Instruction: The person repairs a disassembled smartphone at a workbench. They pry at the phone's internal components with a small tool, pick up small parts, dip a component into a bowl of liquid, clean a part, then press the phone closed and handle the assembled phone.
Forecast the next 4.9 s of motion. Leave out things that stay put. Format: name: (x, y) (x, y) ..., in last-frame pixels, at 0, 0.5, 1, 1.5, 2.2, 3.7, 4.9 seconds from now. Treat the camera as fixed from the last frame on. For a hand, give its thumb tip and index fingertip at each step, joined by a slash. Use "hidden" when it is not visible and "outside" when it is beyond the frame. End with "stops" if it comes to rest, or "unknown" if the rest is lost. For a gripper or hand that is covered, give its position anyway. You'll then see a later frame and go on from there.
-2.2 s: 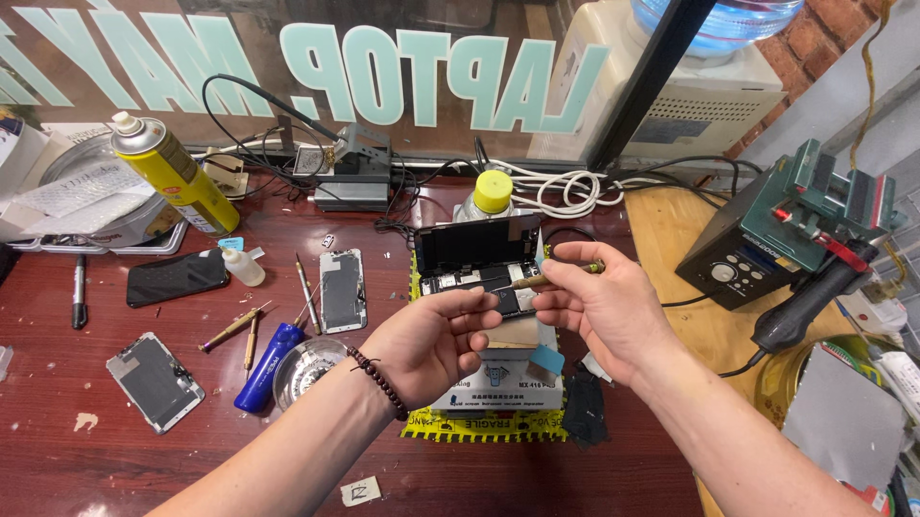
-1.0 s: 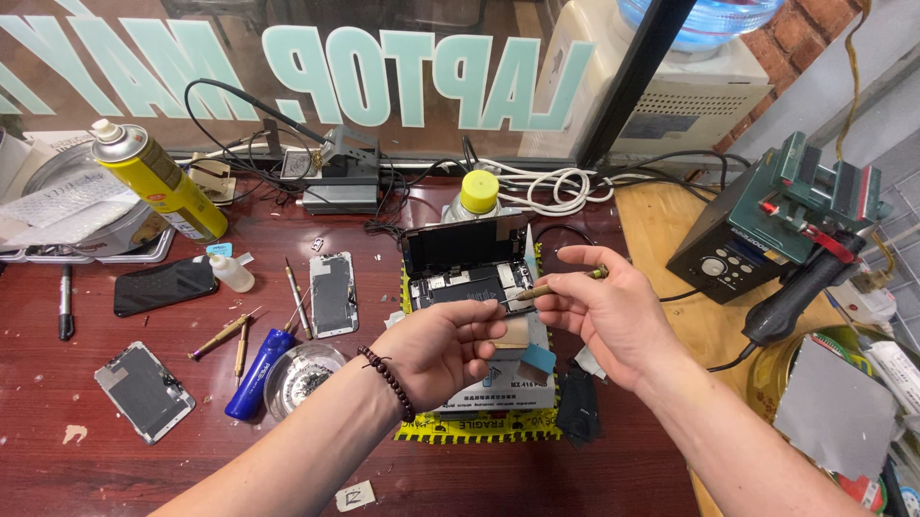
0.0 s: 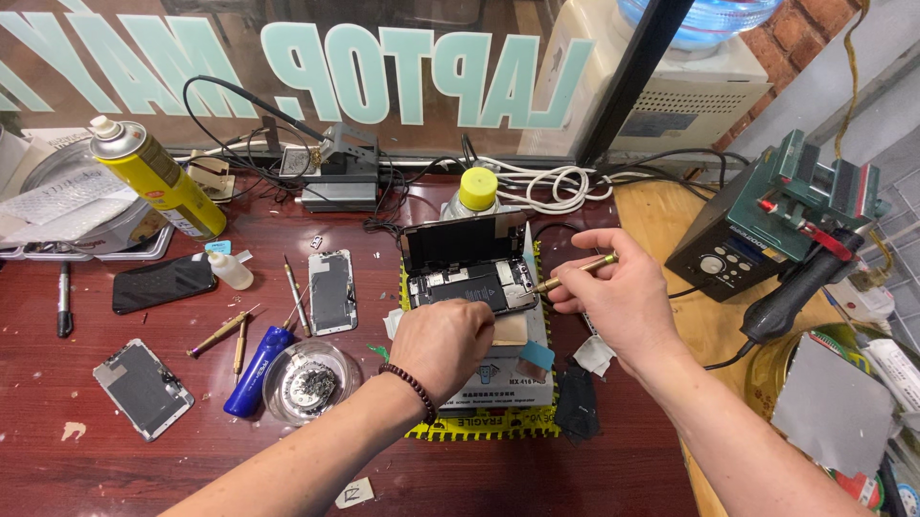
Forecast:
brass precision screwdriver: (574, 274) (580, 271) (578, 275) (565, 262) (543, 260) (521, 251) (538, 248)
left hand: (488, 326)/(482, 330) (487, 330)/(482, 334) (484, 329)/(485, 324) (397, 277)/(393, 275) (408, 290)/(420, 288) stops
right hand: (562, 269)/(572, 243) (568, 267)/(579, 240) (566, 271)/(577, 244) (552, 259)/(562, 231) (534, 259)/(540, 233) (496, 257)/(502, 234) (532, 251)/(525, 220)

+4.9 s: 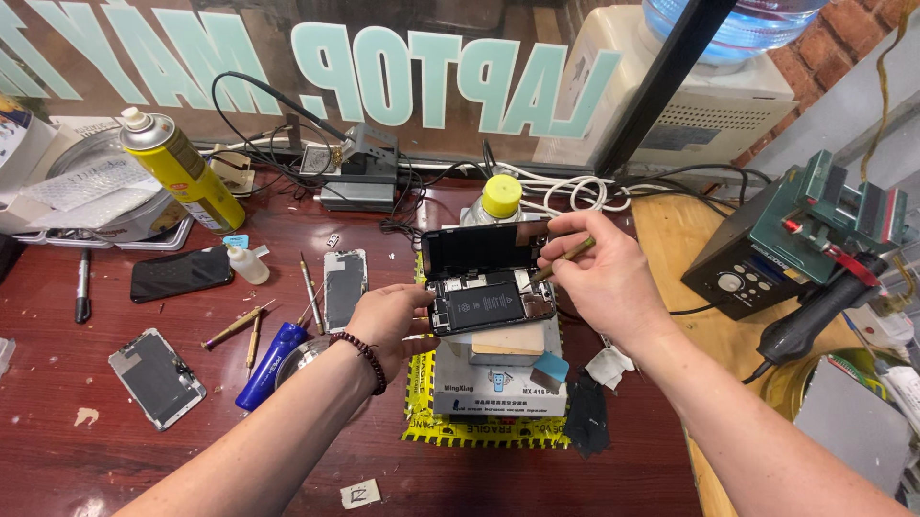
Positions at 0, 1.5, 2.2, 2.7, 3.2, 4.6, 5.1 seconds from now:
brass precision screwdriver: (563, 258) (544, 260) (551, 261) (558, 266) (556, 267) (535, 251) (535, 248)
right hand: (557, 262)/(551, 230) (533, 259)/(531, 234) (548, 259)/(546, 232) (557, 267)/(550, 240) (556, 266)/(550, 240) (522, 262)/(526, 235) (526, 258)/(522, 230)

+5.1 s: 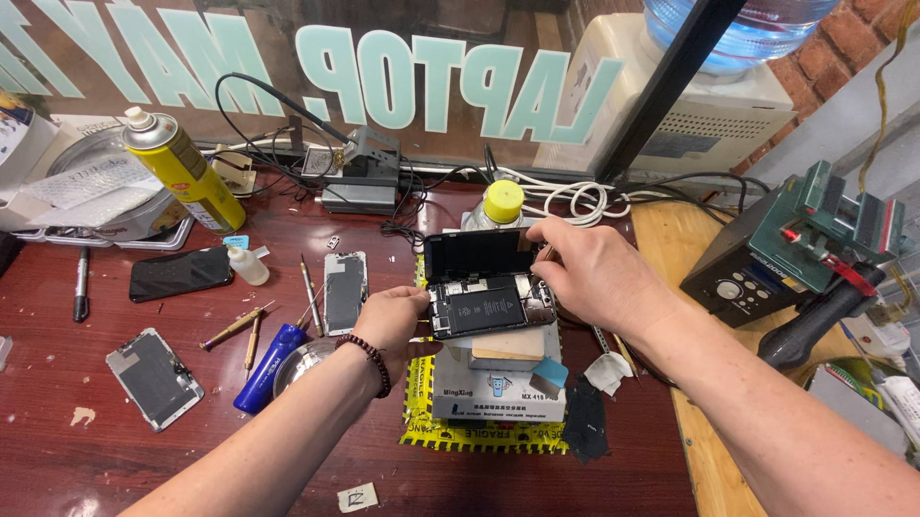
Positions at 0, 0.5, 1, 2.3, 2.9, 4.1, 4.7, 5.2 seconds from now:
brass precision screwdriver: (543, 256) (549, 251) (546, 263) (568, 270) (568, 270) (542, 262) stops
right hand: (534, 265)/(531, 237) (533, 262)/(547, 233) (532, 271)/(540, 236) (559, 269)/(567, 250) (556, 269)/(566, 249) (540, 275)/(528, 257) (524, 263)/(524, 245) (527, 259)/(526, 241)

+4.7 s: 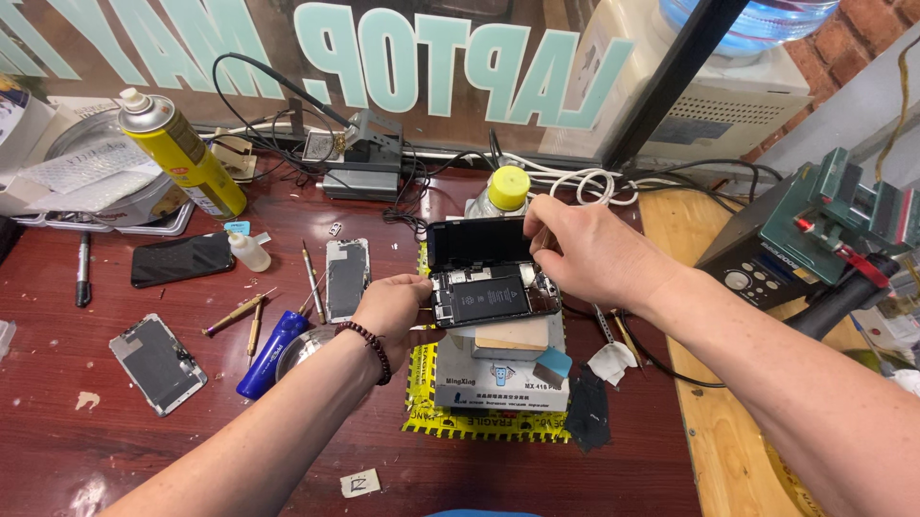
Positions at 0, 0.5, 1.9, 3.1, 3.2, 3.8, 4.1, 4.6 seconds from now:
brass precision screwdriver: (546, 247) (549, 245) (551, 302) (555, 269) stops
left hand: (430, 282)/(440, 288) (429, 281)/(440, 288) (414, 282)/(416, 286) (498, 297)/(489, 295) stops
right hand: (534, 252)/(535, 233) (537, 248)/(537, 229) (538, 302)/(545, 273) (550, 259)/(559, 238) stops

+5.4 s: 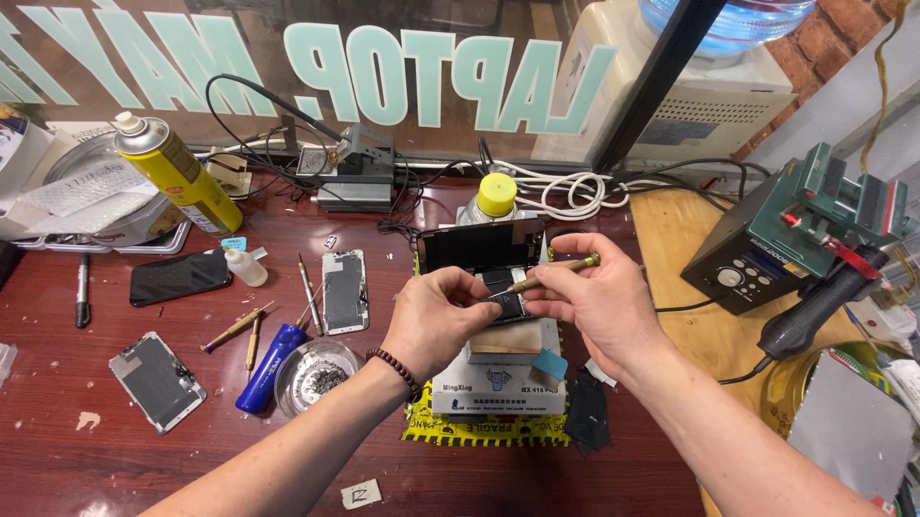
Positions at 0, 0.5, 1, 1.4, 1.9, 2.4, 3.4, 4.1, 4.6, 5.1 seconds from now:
brass precision screwdriver: (548, 276) (560, 263) (553, 265) (549, 267) (550, 265) (551, 264) (538, 262) (540, 257) (540, 251) (534, 257)
left hand: (496, 309)/(485, 305) (404, 276)/(398, 266) (418, 287)/(426, 282) (420, 295)/(425, 282) (418, 298)/(424, 280) (417, 298)/(425, 281) (420, 293)/(427, 283) stops
right hand: (543, 267)/(552, 244) (548, 265)/(552, 238) (543, 265)/(549, 238) (540, 266)/(544, 238) (540, 265)/(545, 237) (540, 264)/(545, 236) (536, 264)/(534, 242) (521, 255)/(526, 237) (518, 261)/(534, 237) (516, 265)/(521, 239)

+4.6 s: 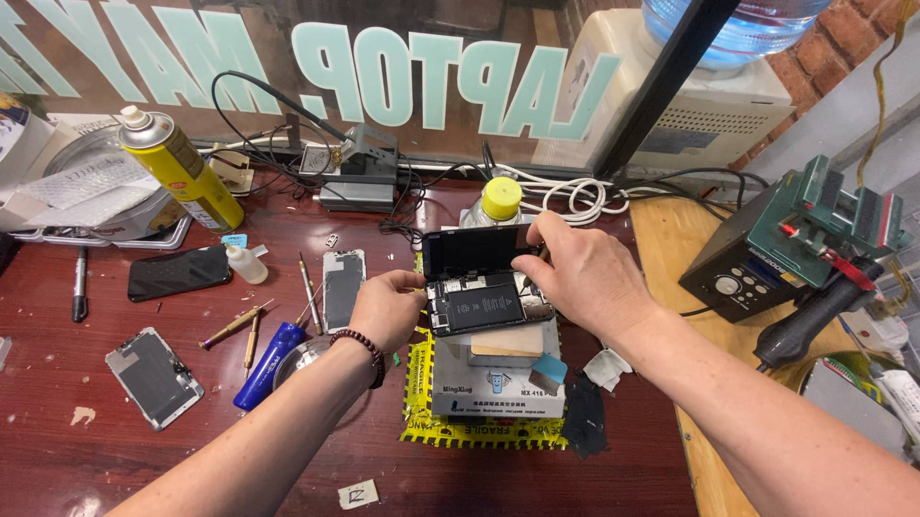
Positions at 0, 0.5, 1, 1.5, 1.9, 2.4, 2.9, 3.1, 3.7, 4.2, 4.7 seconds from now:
brass precision screwdriver: (543, 256) (538, 262) (545, 257) (549, 258) (573, 267) (567, 271) (567, 272) (567, 272) (545, 260) (523, 266) (430, 314)
left hand: (425, 295)/(430, 284) (426, 295)/(430, 284) (426, 295)/(430, 284) (426, 294)/(431, 286) (424, 296)/(427, 287) (425, 297)/(428, 287) (424, 296)/(428, 288) (424, 296)/(429, 288) (469, 296)/(473, 288) (444, 290)/(442, 299) (285, 351)/(282, 356)
right hand: (522, 265)/(538, 242) (519, 269)/(526, 243) (525, 266)/(544, 239) (533, 265)/(549, 240) (563, 260)/(576, 246) (557, 266)/(569, 250) (557, 266)/(569, 251) (558, 265)/(570, 249) (541, 245)/(548, 239) (516, 253)/(526, 242) (419, 314)/(422, 281)

